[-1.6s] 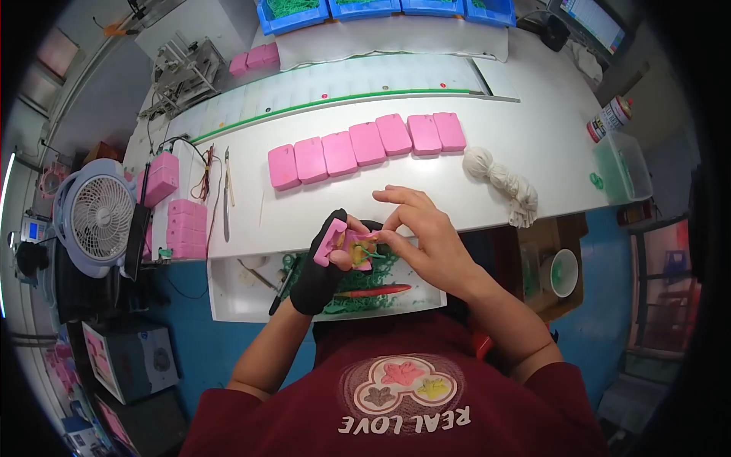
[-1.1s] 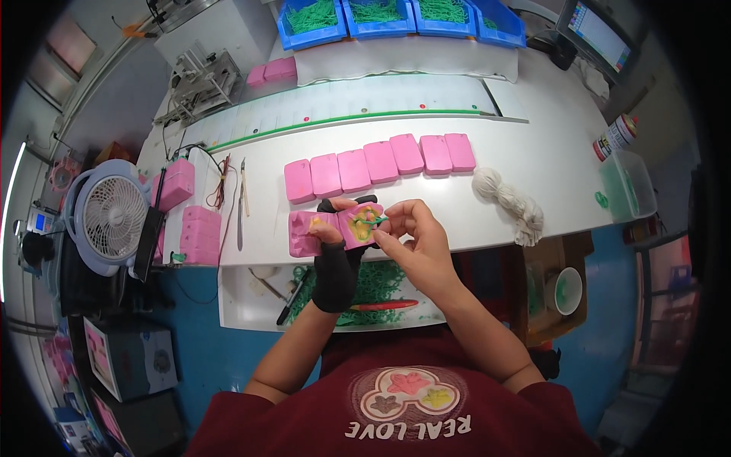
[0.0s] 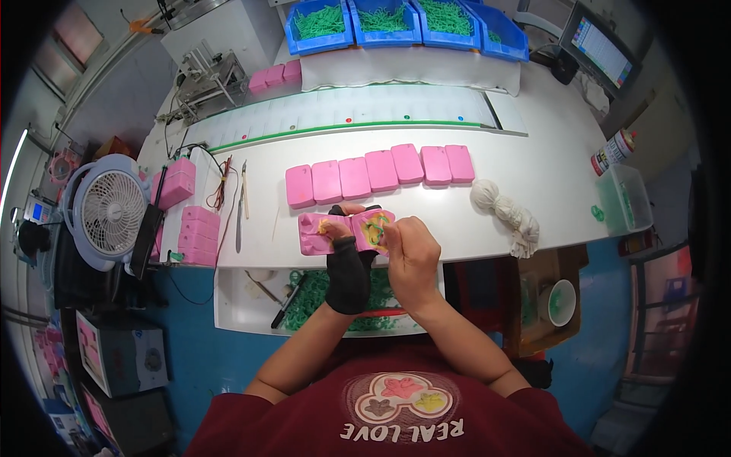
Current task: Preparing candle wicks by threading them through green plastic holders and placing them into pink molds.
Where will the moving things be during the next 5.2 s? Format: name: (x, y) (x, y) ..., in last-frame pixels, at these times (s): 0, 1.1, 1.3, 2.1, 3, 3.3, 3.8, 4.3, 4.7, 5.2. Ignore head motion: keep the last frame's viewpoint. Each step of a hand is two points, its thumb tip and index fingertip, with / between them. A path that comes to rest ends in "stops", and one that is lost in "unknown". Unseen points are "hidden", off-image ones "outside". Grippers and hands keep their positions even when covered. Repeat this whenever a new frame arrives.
pink silicone mold: (346, 232) (308, 229) (318, 227) (323, 239) (324, 239) (318, 241) (318, 242) (315, 245) (313, 243) (341, 238)
green looped plastic piece: (376, 230) (414, 215) (406, 226) (375, 261) (374, 261) (377, 259) (382, 261) (379, 252) (380, 252) (386, 247)
left hand: (323, 219)/(361, 209) (308, 225)/(342, 215) (310, 222)/(358, 213) (348, 246)/(360, 233) (345, 245)/(361, 233) (335, 241)/(355, 232) (343, 244)/(355, 234) (355, 248)/(356, 233) (338, 243)/(350, 229) (357, 254)/(324, 221)
right hand: (384, 224)/(391, 238) (434, 210)/(415, 232) (424, 222)/(406, 242) (380, 269)/(394, 269) (388, 263)/(385, 266) (393, 260)/(384, 268) (396, 256)/(380, 271) (395, 257)/(386, 271) (396, 259)/(392, 262) (403, 255)/(398, 257)

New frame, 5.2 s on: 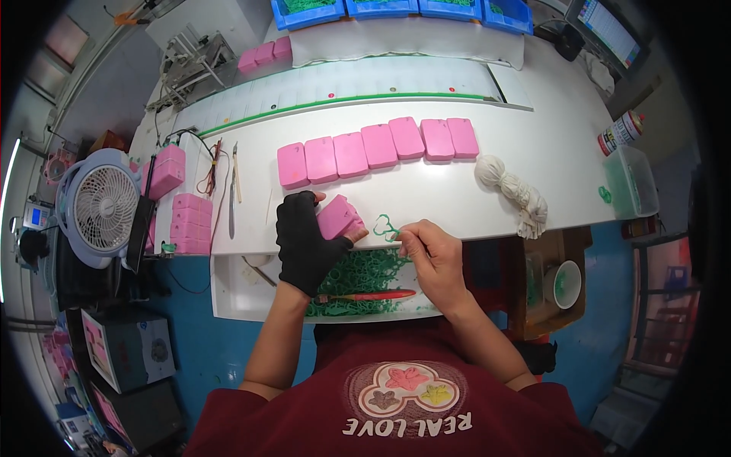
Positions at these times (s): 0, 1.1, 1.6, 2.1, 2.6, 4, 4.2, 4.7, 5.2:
pink silicone mold: (338, 218) (340, 216) (340, 216) (340, 216) (340, 216) (369, 229) (379, 224) (397, 227) (402, 219)
green looped plastic piece: (386, 227) (369, 251) (370, 249) (369, 250) (385, 237) hidden hidden hidden hidden
left hand: (356, 234)/(319, 201) (367, 260)/(367, 249) (368, 259)/(366, 244) (368, 261)/(365, 246) (390, 261)/(383, 222) (376, 254)/(357, 217) (385, 249)/(362, 217) (399, 249)/(385, 219) (402, 236)/(391, 207)
right hand: (404, 236)/(399, 238) (385, 260)/(392, 252) (389, 254)/(396, 248) (386, 253)/(390, 249) (400, 246)/(403, 242) (392, 215)/(382, 222) (414, 207)/(399, 217) (417, 211)/(414, 210) (403, 219)/(408, 198)

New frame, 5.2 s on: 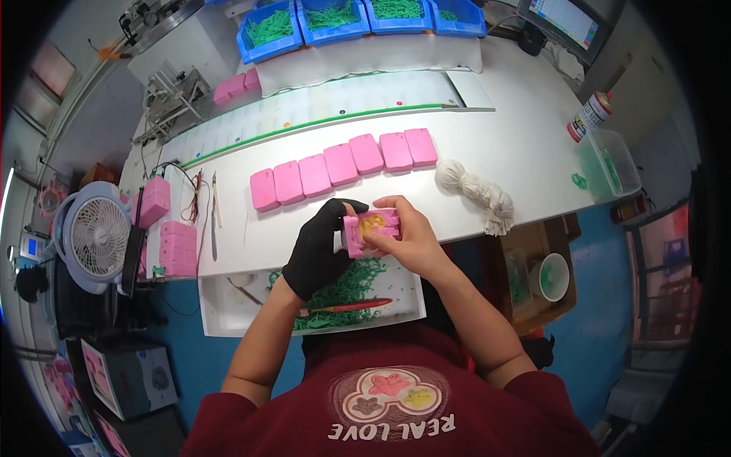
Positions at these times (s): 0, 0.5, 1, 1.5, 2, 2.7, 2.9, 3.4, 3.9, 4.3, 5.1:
pink silicone mold: (371, 231) (355, 221) (353, 222) (358, 223) (357, 228) (357, 227) (358, 227) (360, 220) (369, 223) (361, 231) (374, 246)
tied white cloth pouch: (477, 192) (471, 190) (384, 203) (462, 189) (471, 200) stops
left hand: (368, 247)/(353, 220) (350, 239)/(334, 210) (349, 238)/(330, 213) (351, 239)/(337, 211) (350, 244)/(334, 215) (354, 248)/(337, 211) (349, 246)/(335, 210) (363, 245)/(350, 202) (377, 233)/(363, 209) (348, 228)/(356, 219) (370, 270)/(383, 213)
right hand: (367, 230)/(373, 210) (481, 201)/(482, 173) (410, 232)/(388, 212) (480, 207)/(474, 185) (372, 262)/(367, 214) unknown

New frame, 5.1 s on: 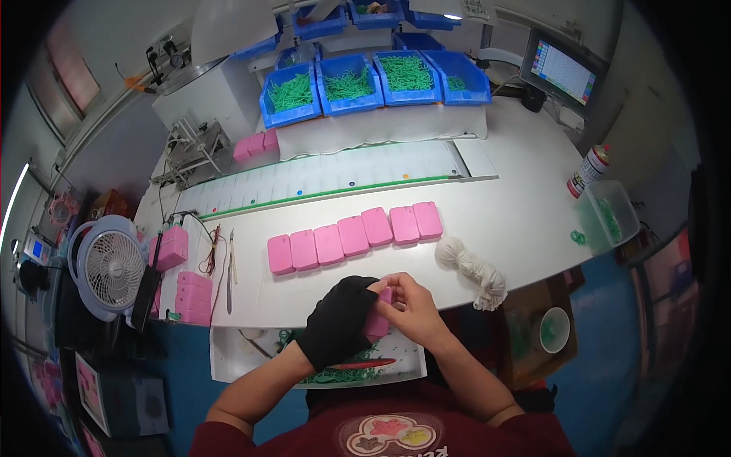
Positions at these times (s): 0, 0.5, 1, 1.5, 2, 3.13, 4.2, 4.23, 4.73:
pink silicone mold: (379, 313) (368, 289) (425, 160) (418, 159) (425, 160) (286, 183) stops
pink silicone mold: (427, 221) (427, 221) (427, 221) (427, 221) (427, 221) (359, 281) (355, 318) (355, 317) (367, 310)
left hand: (374, 334)/(388, 285) (366, 312)/(373, 268) (427, 177)/(423, 153) (416, 176)/(412, 151) (421, 177)/(416, 153) (381, 298)/(366, 256) (365, 345)/(367, 302) (365, 343)/(362, 300) (368, 327)/(354, 301)
right hand: (374, 302)/(375, 291) (411, 291)/(415, 279) (409, 295)/(414, 283) (406, 295)/(411, 284) (406, 298)/(411, 287) (421, 292)/(411, 299) (367, 316)/(357, 309) (369, 316)/(359, 307) (378, 318)/(366, 306)

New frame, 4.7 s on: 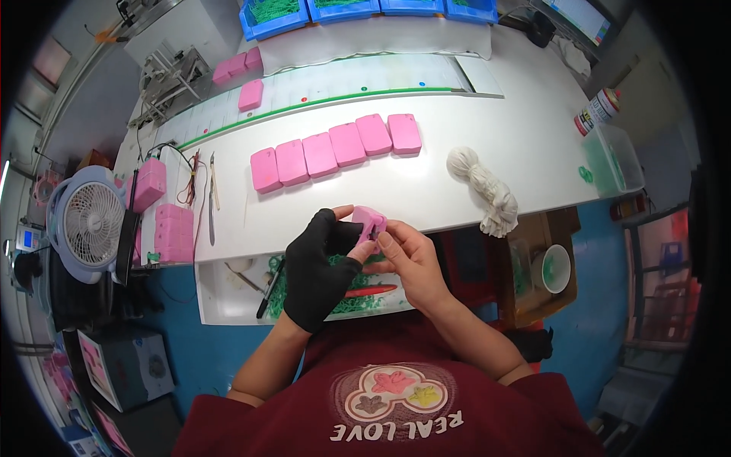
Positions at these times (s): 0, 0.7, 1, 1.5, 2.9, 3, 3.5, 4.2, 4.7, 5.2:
pink silicone mold: (368, 225) (383, 226) (378, 227) (346, 247) (331, 253) (324, 255) (337, 257) (311, 212) (327, 211) (333, 217)
green looped plastic piece: hidden (387, 228) (381, 226) (354, 242) (354, 262) (350, 265) (350, 255) (328, 209) (334, 210) (341, 215)
left hand: (369, 245)/(352, 215) (371, 242)/(353, 204) (364, 239)/(352, 192) (371, 271)/(329, 229) (290, 259)/(351, 218) (268, 255)/(352, 229) (340, 274)/(352, 232) (292, 219)/(317, 183) (345, 232)/(322, 184) (347, 249)/(331, 197)
right hand: (381, 235)/(366, 222) (390, 230)/(388, 206) (392, 222)/(376, 210) (373, 241)/(364, 245) (368, 254)/(361, 250) (364, 259)/(357, 254) (371, 241)/(372, 241) (340, 233)/(346, 225) (349, 211)/(360, 202) (346, 186)/(361, 193)

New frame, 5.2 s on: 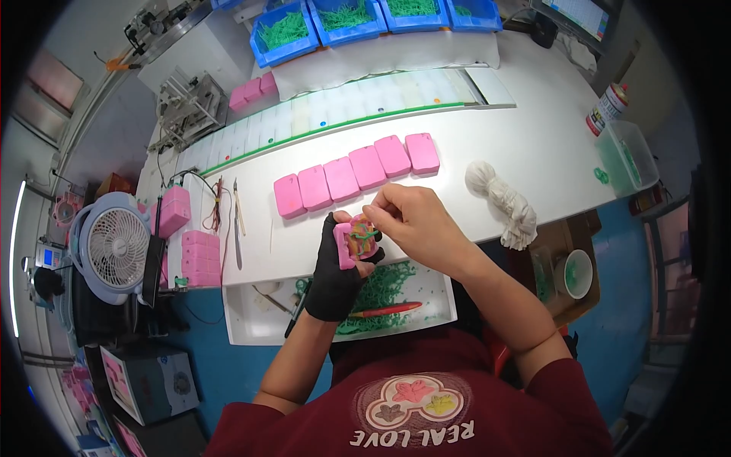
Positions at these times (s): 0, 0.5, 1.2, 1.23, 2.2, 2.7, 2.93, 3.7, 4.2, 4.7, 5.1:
pink silicone mold: (356, 241) (346, 231) (365, 232) stops
green looped plastic piece: (364, 239) (355, 232) (416, 220) (417, 222) (392, 266) (393, 265) (392, 264) (394, 263) (395, 264) (402, 259) (399, 251)
left hand: (371, 270)/(354, 221) (364, 256)/(347, 215) (384, 248)/(344, 222) (384, 252)/(347, 222) (387, 278)/(392, 263) (389, 276)/(392, 262) (386, 273)/(390, 260) (390, 271)/(387, 254) (384, 272)/(387, 261) (395, 273)/(392, 253) (395, 268)/(387, 236)
right hand: (368, 212)/(382, 216) (366, 235)/(376, 236) (432, 219)/(425, 235) (433, 221)/(426, 237) (401, 272)/(408, 267) (405, 271)/(411, 269) (405, 269)/(411, 268) (410, 264)/(408, 262) (409, 262)/(403, 261) (411, 260)/(404, 258) (411, 258)/(401, 266)

